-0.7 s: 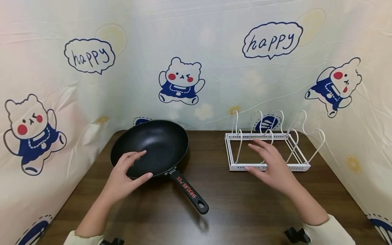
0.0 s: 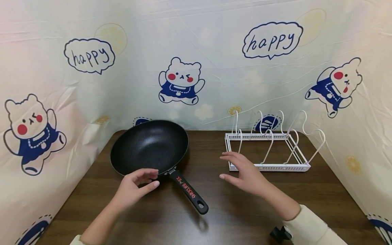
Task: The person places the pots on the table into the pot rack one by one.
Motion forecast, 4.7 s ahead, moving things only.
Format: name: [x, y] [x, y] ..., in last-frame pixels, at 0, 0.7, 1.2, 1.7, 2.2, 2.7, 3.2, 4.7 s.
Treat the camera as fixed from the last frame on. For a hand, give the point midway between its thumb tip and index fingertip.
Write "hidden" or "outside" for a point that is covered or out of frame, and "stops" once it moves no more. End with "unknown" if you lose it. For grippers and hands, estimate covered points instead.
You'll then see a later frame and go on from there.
black wok with handle: [151, 150] [151, 150] [151, 150] [151, 149] [147, 143] [150, 137] [151, 126] [194, 111]
left hand: [151, 178] [170, 187] [172, 176] [175, 177] [174, 177] [178, 179] [181, 176] [201, 170]
right hand: [214, 168] [198, 182] [190, 198] [187, 202] [188, 204] [189, 205] [189, 202] [198, 200]

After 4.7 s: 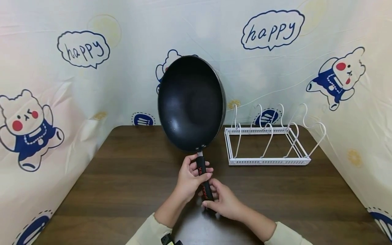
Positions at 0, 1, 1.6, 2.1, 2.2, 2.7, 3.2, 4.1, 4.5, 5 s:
black wok with handle: [192, 105] [198, 114] [190, 113] [196, 102] [197, 99] [213, 87] [229, 98] [264, 111] [259, 116] [253, 121]
left hand: [199, 165] [206, 170] [209, 168] [217, 163] [219, 161] [235, 154] [243, 162] [246, 178] [242, 180] [240, 181]
right hand: [197, 195] [206, 201] [211, 200] [218, 195] [220, 193] [235, 187] [240, 193] [235, 200] [232, 202] [232, 203]

